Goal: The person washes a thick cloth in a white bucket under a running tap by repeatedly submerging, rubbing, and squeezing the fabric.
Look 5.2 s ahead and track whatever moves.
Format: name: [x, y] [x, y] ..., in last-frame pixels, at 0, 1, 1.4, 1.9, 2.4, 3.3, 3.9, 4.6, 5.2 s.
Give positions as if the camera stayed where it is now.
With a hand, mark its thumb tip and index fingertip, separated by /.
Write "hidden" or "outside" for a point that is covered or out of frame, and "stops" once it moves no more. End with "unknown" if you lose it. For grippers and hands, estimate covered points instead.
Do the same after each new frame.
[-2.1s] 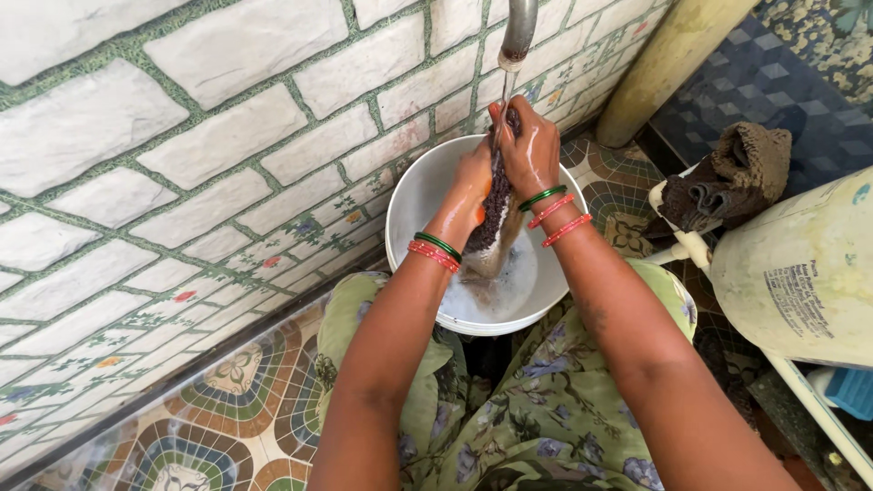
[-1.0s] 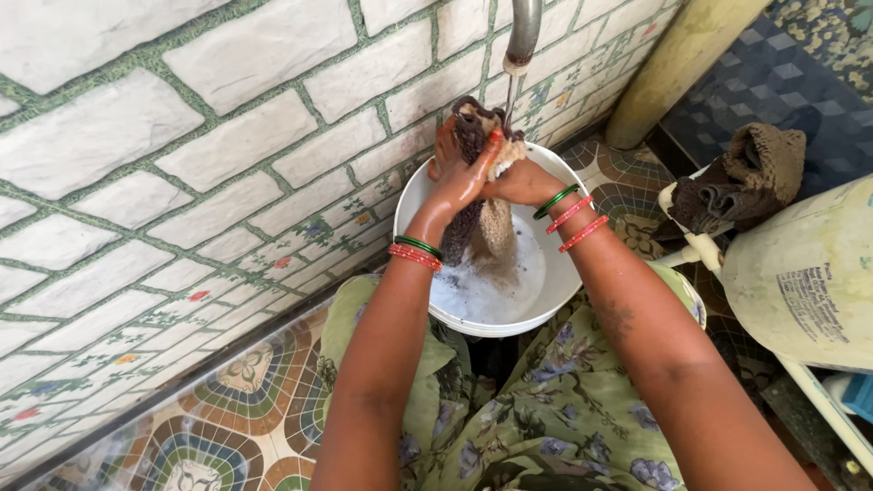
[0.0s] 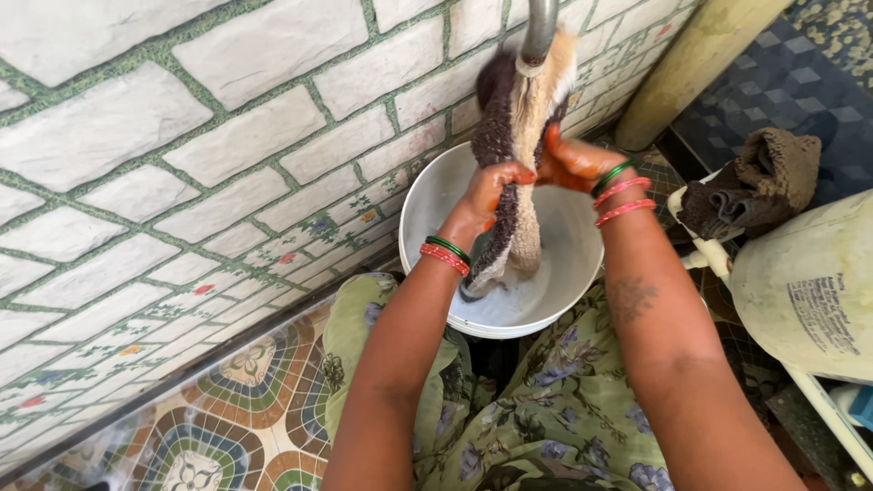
thick brown, beige and white cloth: [518, 157] [514, 151] [518, 151] [522, 142] [508, 155] [519, 134] [509, 148] [509, 127] [499, 126]
left hand: [519, 172]/[528, 177] [531, 179]/[522, 168] [527, 184]/[520, 163] [521, 162]/[522, 148] [519, 133]/[483, 111] [526, 178]/[508, 136] [515, 166]/[509, 157] [507, 151]/[496, 114] [524, 173]/[514, 172]
right hand: [552, 128]/[505, 146] [495, 102]/[496, 123] [511, 89]/[507, 111] [571, 94]/[522, 90] [506, 191]/[492, 175] [511, 96]/[508, 97] [526, 85]/[524, 106] [511, 97]/[496, 68] [483, 101]/[483, 101]

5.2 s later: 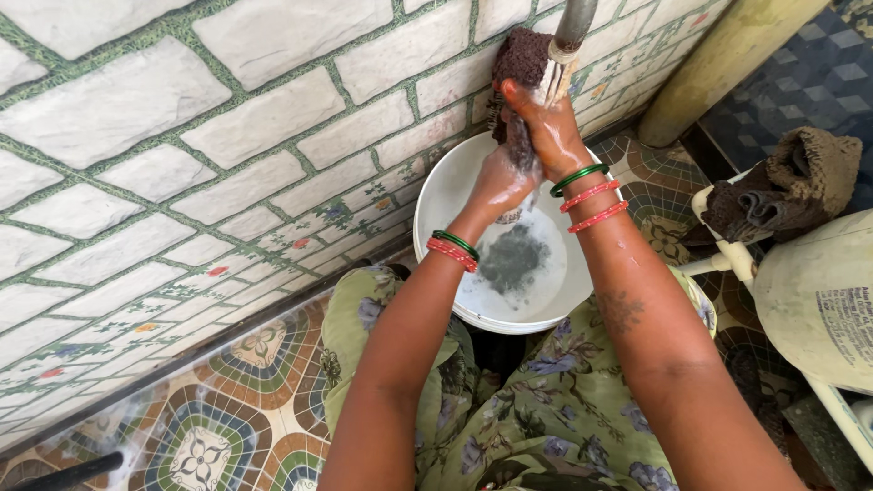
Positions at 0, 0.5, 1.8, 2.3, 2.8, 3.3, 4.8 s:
thick brown, beige and white cloth: [521, 116] [533, 114] [469, 97] [467, 86] [460, 126] [479, 176] [498, 171]
left hand: [544, 166]/[533, 164] [534, 167]/[516, 136] [422, 97]/[400, 58] [433, 125]/[406, 51] [385, 81]/[399, 55] [444, 96]/[431, 44] [456, 117]/[470, 113]
right hand: [508, 89]/[507, 90] [545, 63]/[541, 68] [530, 153]/[539, 153] [531, 123]/[543, 93] [500, 192]/[497, 166] [507, 222]/[513, 211] [564, 102]/[554, 93]

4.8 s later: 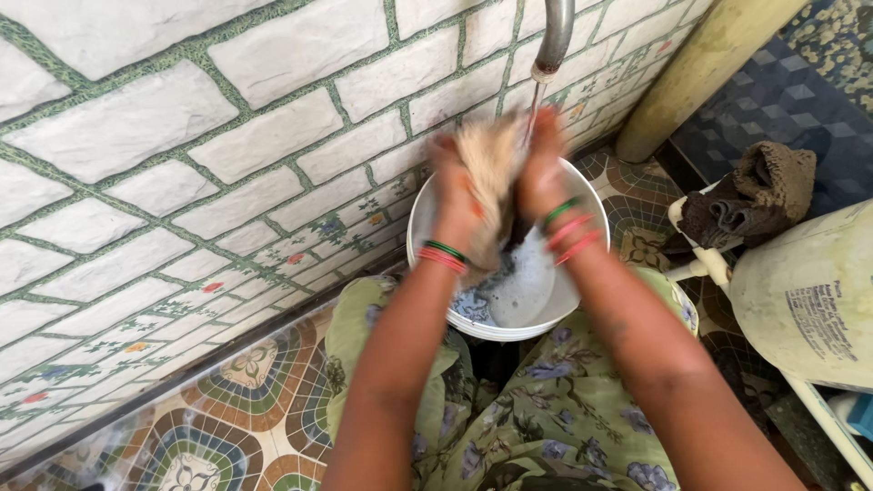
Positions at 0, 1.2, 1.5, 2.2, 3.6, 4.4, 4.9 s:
thick brown, beige and white cloth: [487, 184] [508, 201] [507, 195] [506, 208] [503, 216] stops
left hand: [446, 134]/[459, 130] [492, 134]/[518, 142] [507, 130]/[505, 134] [499, 139]/[516, 152] [500, 141]/[513, 153] [498, 145]/[512, 156] [496, 137]/[510, 155]
right hand: [546, 120]/[537, 111] [514, 109]/[519, 114] [511, 138]/[512, 117] [507, 126]/[518, 145] [506, 118]/[520, 138] [504, 130]/[512, 150] [509, 124]/[514, 142]

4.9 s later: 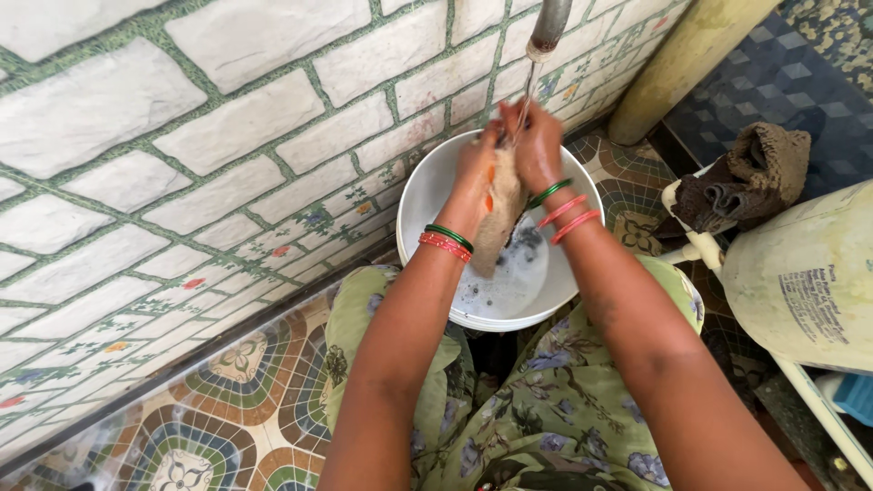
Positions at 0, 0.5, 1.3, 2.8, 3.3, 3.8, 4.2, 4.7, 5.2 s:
thick brown, beige and white cloth: [502, 202] [509, 177] [500, 212] [500, 170] [501, 179] [485, 213] [503, 216] [495, 218] [495, 211]
left hand: [488, 118]/[503, 137] [495, 116]/[500, 116] [480, 126]/[510, 129] [464, 106]/[472, 106] [490, 127]/[488, 121] [468, 109]/[488, 110] [489, 125]/[509, 134] [481, 128]/[501, 133] [489, 124]/[507, 136]
right hand: [500, 104]/[507, 123] [516, 128]/[518, 114] [483, 145]/[497, 151] [534, 163]/[533, 136] [538, 160]/[533, 138] [454, 169]/[476, 169] [501, 119]/[503, 130] [489, 123]/[500, 126] [499, 116]/[501, 137]

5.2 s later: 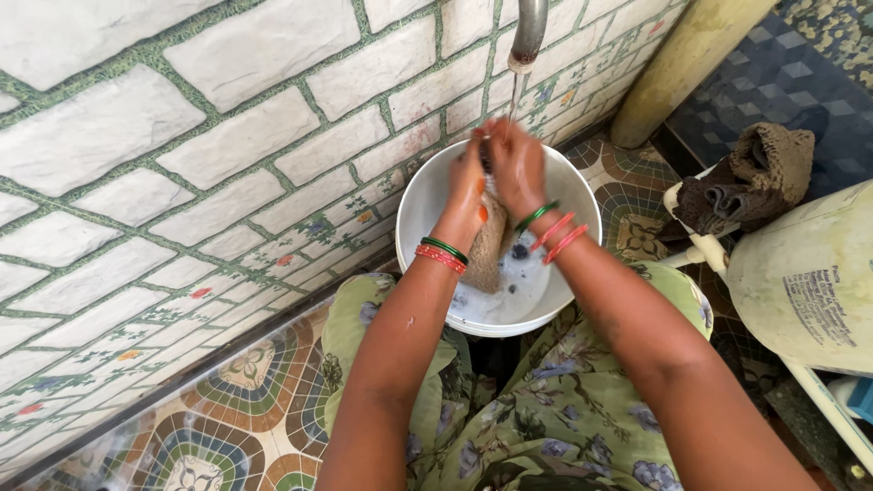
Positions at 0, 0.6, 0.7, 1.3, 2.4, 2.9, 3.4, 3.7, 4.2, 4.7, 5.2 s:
thick brown, beige and white cloth: [490, 218] [479, 231] [493, 214] [497, 220] [506, 213] [506, 215] [494, 206] [484, 201] [484, 201] [516, 179] [504, 186]
left hand: [482, 133]/[501, 144] [453, 123]/[489, 137] [477, 136]/[498, 148] [489, 138]/[505, 154] [508, 139]/[520, 163] [501, 134]/[513, 156] [469, 114]/[495, 127] [426, 103]/[453, 123] [422, 99]/[444, 110] [531, 196]/[516, 142] [527, 188]/[515, 172]
right hand: [490, 126]/[493, 146] [453, 160]/[471, 169] [490, 124]/[494, 132] [498, 117]/[510, 136] [515, 97]/[526, 123] [507, 97]/[519, 124] [473, 132]/[488, 122] [467, 172]/[474, 155] [473, 183]/[479, 141] [541, 126]/[533, 105] [489, 129]/[488, 112]

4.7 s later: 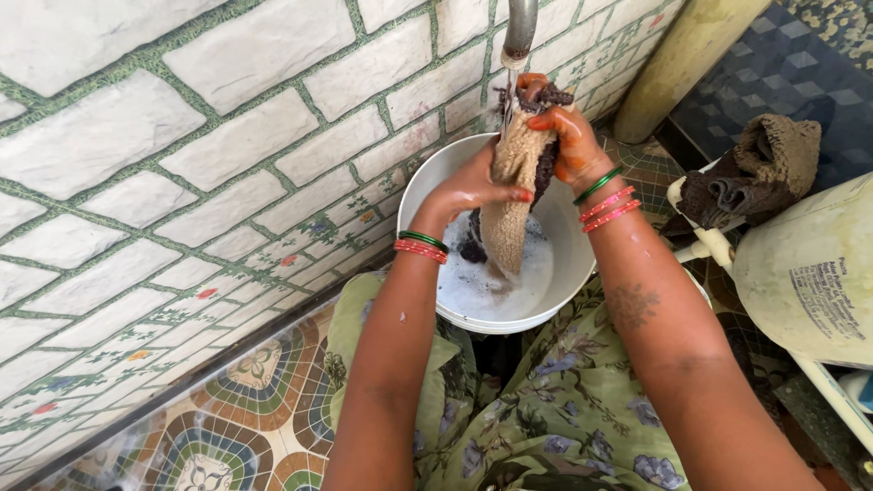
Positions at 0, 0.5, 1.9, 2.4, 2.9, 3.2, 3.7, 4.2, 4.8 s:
thick brown, beige and white cloth: [516, 177] [504, 184] [470, 154] [467, 132] [445, 118] [412, 142] [426, 164] [428, 145] [428, 148]
left hand: [530, 194]/[516, 140] [528, 186]/[515, 170] [484, 118]/[465, 103] [505, 201]/[489, 146] [506, 160]/[494, 143] [469, 125]/[470, 121] [429, 116]/[446, 119] [460, 133]/[453, 170] [479, 144]/[469, 132]
right hand: [539, 124]/[531, 103] [486, 128]/[486, 110] [469, 181]/[461, 152] [458, 154]/[454, 129] [474, 170]/[464, 103] [485, 214]/[469, 149] [456, 182]/[463, 123] [459, 158]/[461, 120] [465, 171]/[463, 69]

